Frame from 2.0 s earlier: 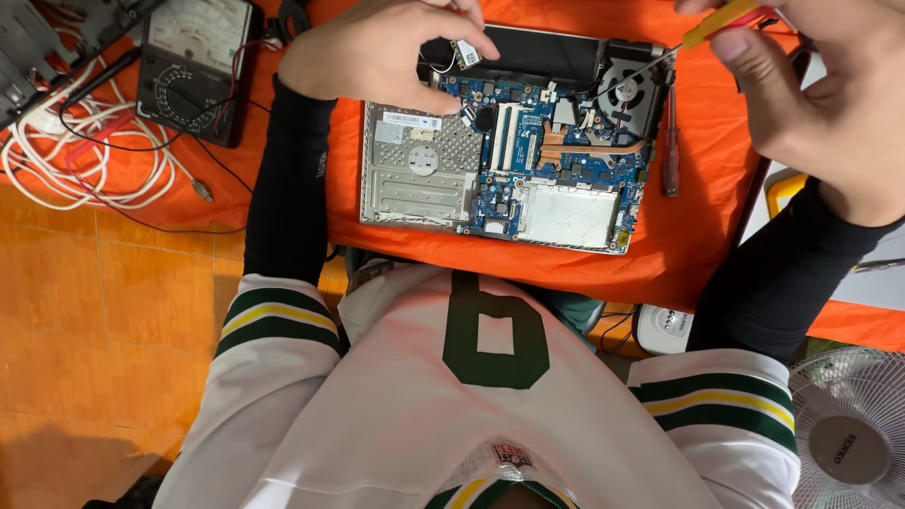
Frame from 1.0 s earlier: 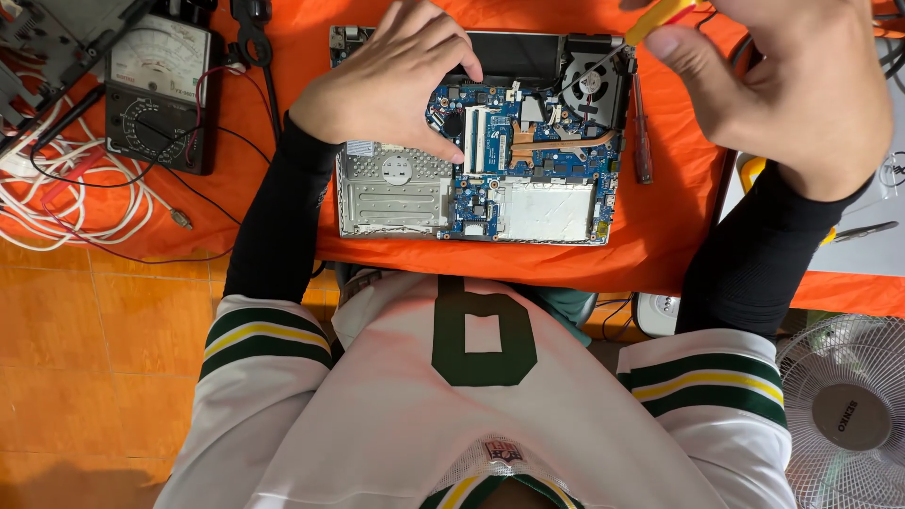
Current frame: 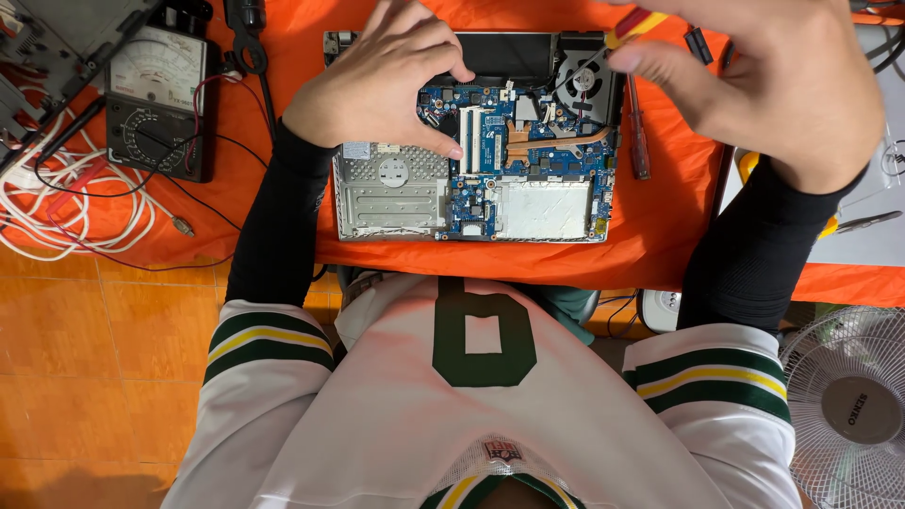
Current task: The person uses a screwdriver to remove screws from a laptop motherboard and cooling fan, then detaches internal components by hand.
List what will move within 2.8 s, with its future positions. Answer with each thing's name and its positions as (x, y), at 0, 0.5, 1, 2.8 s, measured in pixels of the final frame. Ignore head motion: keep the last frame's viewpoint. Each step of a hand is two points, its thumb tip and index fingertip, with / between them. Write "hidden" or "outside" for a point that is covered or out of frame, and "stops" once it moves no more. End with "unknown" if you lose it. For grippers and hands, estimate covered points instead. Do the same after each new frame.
left hand: (453, 157)/(458, 76) (478, 157)/(470, 74) (502, 177)/(522, 117) (500, 170)/(517, 110)
right hand: (644, 56)/(646, 26) (640, 55)/(649, 6) (640, 51)/(657, 17) (651, 41)/(644, 23)

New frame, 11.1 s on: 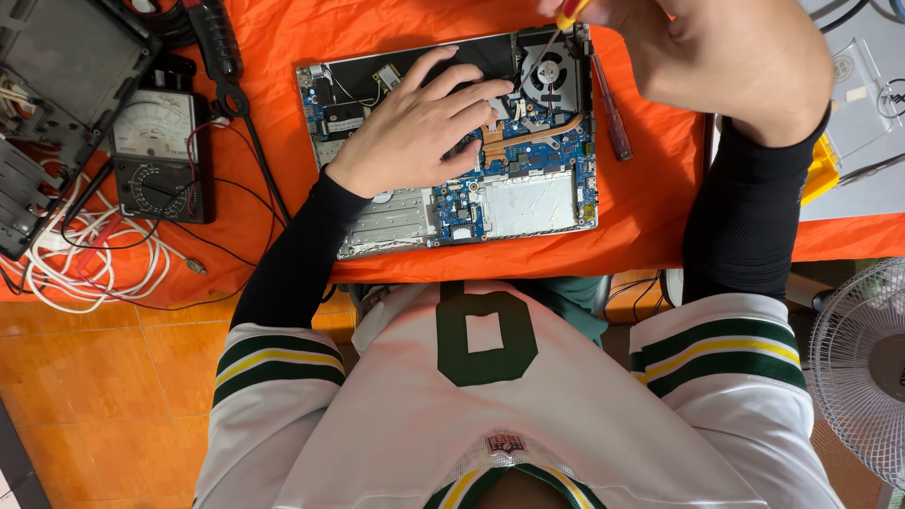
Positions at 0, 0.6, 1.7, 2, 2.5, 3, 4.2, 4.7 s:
yellow and red handled screwdriver: (563, 23) (564, 18) (556, 22) (559, 24) (576, 1) (578, 8) (553, 35) (554, 32)
right hand: (594, 26)/(590, 15) (604, 8)/(580, 12) (555, 47)/(523, 1) (554, 56)/(532, 16) (562, 28)/outside (562, 33)/outside (547, 57)/(520, 20) (551, 58)/(522, 21)

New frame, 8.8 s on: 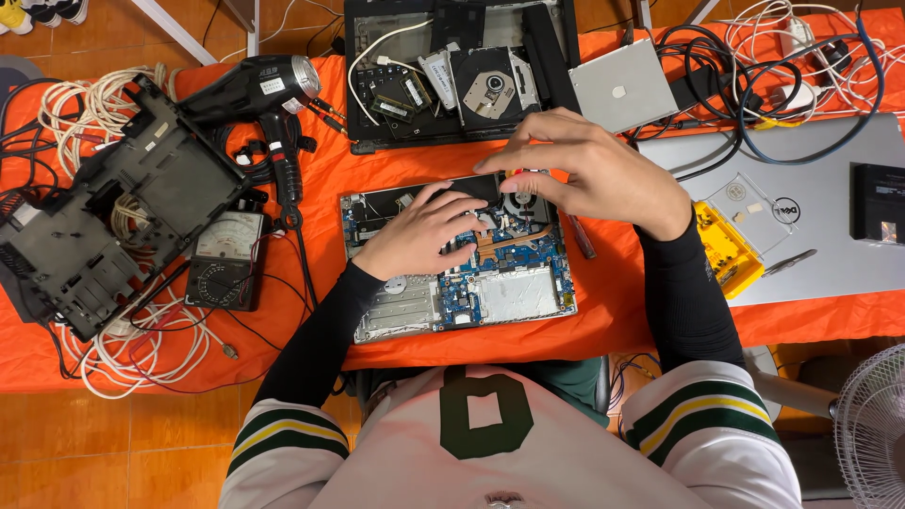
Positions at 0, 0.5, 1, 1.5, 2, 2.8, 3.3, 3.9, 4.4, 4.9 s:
yellow and red handled screwdriver: (506, 178) (506, 179) (507, 179) (508, 180) (507, 177) (508, 173) (498, 185) (520, 166) (536, 175) (527, 194)
right hand: (509, 191)/(484, 169) (507, 191)/(485, 168) (508, 194)/(484, 168) (507, 196)/(481, 170) (511, 190)/(485, 166) (512, 182)/(488, 161) (510, 192)/(490, 173) (515, 179)/(507, 155) (529, 186)/(542, 164) unknown

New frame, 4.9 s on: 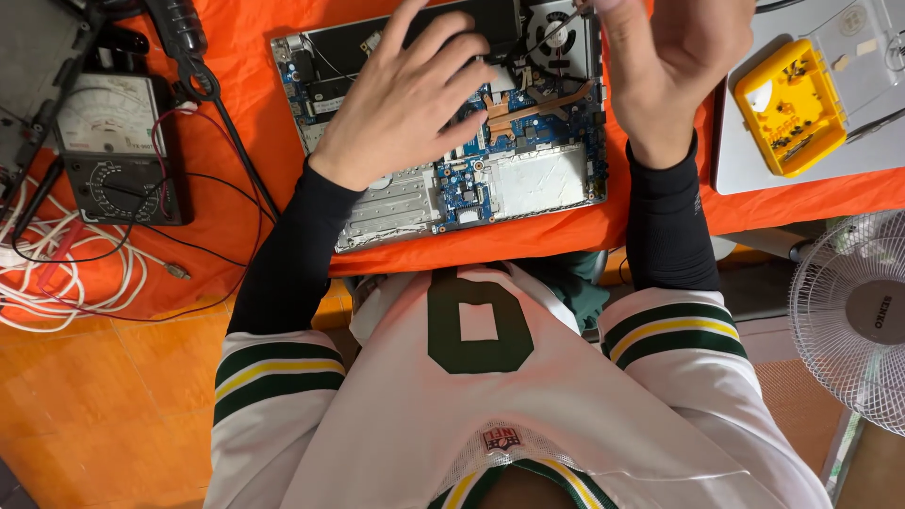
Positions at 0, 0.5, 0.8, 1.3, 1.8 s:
yellow and red handled screwdriver: (560, 10) (540, 34) (530, 46) hidden hidden

